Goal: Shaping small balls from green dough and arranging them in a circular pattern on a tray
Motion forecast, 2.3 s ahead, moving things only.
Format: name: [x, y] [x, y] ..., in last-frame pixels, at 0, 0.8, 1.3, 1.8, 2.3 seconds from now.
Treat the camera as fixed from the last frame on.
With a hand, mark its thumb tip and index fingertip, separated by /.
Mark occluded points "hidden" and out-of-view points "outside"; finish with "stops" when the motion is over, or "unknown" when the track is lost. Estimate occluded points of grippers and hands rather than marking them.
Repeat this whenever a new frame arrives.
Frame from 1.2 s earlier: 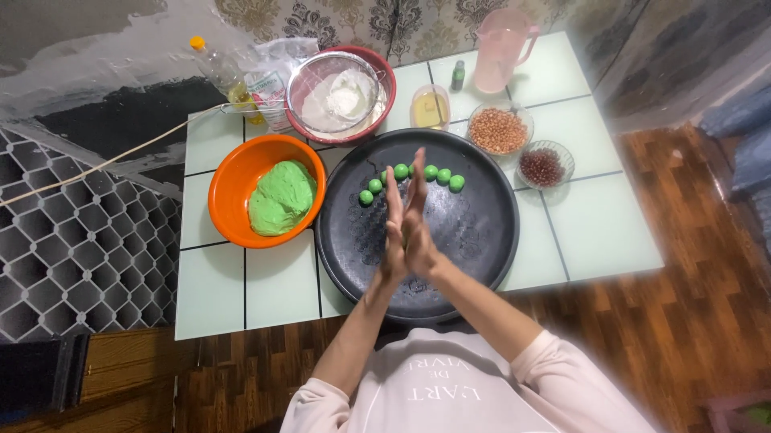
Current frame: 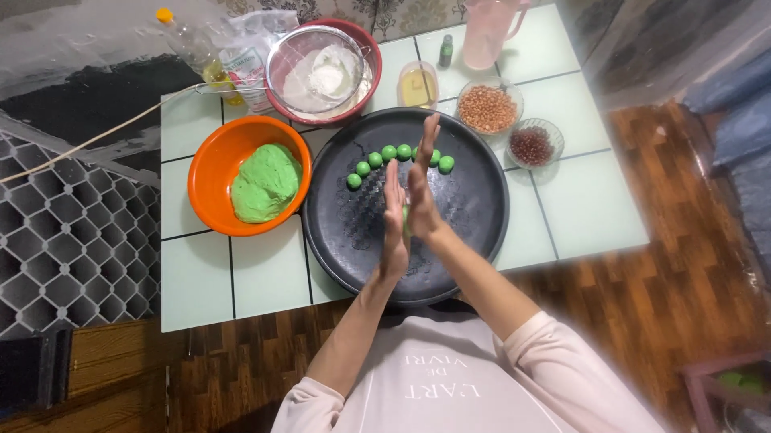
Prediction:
small green dough ball: [406, 218] [379, 225] [381, 220] stops
left hand: [382, 211]/[387, 160] [358, 196]/[344, 149] [366, 209]/[355, 158] [362, 208]/[355, 146] [352, 204]/[363, 146]
right hand: [413, 172]/[428, 124] [393, 223]/[395, 168] [392, 220]/[398, 161] [393, 223]/[391, 171] [383, 221]/[389, 162]

